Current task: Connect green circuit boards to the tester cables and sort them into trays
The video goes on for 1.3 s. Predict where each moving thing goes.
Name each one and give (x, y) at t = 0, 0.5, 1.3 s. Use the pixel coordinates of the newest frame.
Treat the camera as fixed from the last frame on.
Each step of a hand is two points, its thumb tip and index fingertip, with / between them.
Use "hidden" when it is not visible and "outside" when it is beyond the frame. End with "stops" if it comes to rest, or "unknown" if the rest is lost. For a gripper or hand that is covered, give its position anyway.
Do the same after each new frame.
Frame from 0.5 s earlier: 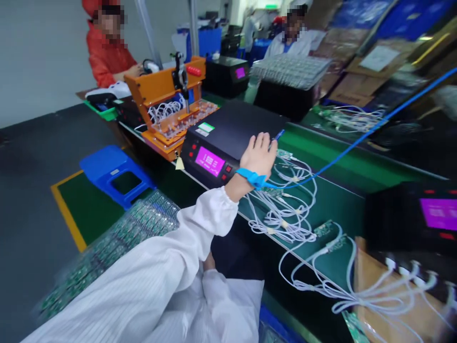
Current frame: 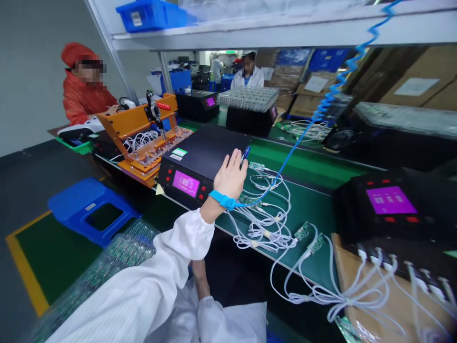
left hand: (244, 179)/(248, 161) (280, 185)/(267, 177) (237, 162)/(222, 162)

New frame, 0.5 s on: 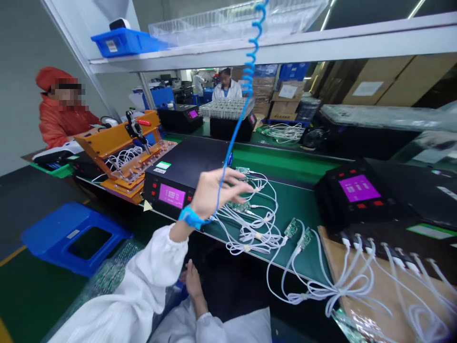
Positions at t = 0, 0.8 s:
left hand: (255, 186)/(245, 180) (219, 169)/(204, 171)

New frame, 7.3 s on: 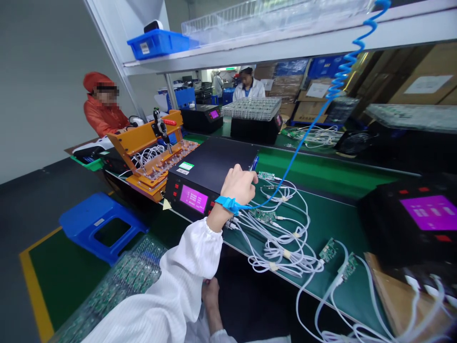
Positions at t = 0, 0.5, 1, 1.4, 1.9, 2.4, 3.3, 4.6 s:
green circuit board: (264, 216) (264, 216) (264, 216) (264, 216) (273, 214) (282, 211) (312, 195) (292, 202)
bunch of white tester cables: (282, 240) (282, 240) (282, 240) (282, 240) (268, 253) (280, 255) (305, 262) (295, 255)
left hand: (248, 185)/(256, 184) (248, 185)/(256, 183) (249, 185)/(256, 183) (251, 182)/(256, 183) (276, 228)/(277, 220) (276, 195)/(275, 211) (302, 222)/(289, 234) (278, 196)/(271, 207)

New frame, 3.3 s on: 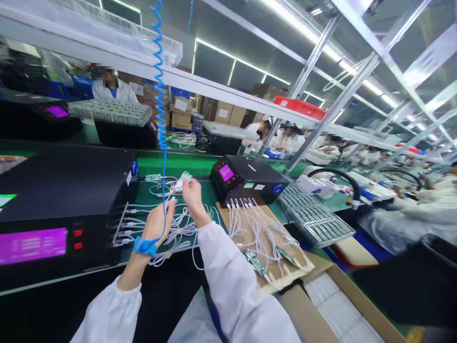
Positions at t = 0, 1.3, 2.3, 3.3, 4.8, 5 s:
green circuit board: (181, 183) (172, 193) (176, 176) (195, 173) (182, 166) (182, 163)
bunch of white tester cables: (179, 229) (175, 229) hidden (171, 222) (177, 221) (177, 221)
left hand: (177, 204)/(173, 217) (158, 192)/(156, 204) unknown
right hand: (186, 172)/(186, 180) (169, 195)/(166, 194) (174, 177)/(176, 179) (193, 165)/(195, 167) (178, 164)/(178, 164) (178, 160)/(179, 163)

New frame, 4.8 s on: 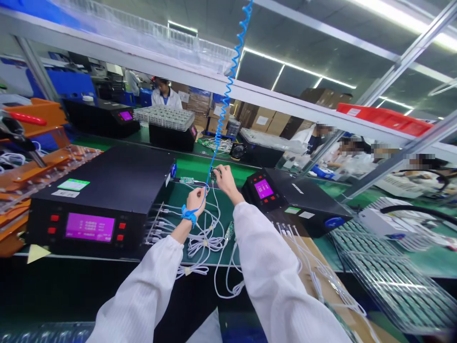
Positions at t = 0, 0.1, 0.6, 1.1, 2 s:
green circuit board: (216, 173) (218, 171) (220, 175) (216, 176) (201, 179)
left hand: (208, 187)/(206, 192) (209, 187)/(208, 188) (209, 194)/(210, 202) (198, 199)/(192, 194) (195, 180)/(200, 184)
right hand: (213, 171)/(212, 171) (214, 168)/(214, 171) (222, 165)/(224, 172) (216, 167)/(218, 170) (199, 182)/(197, 181)

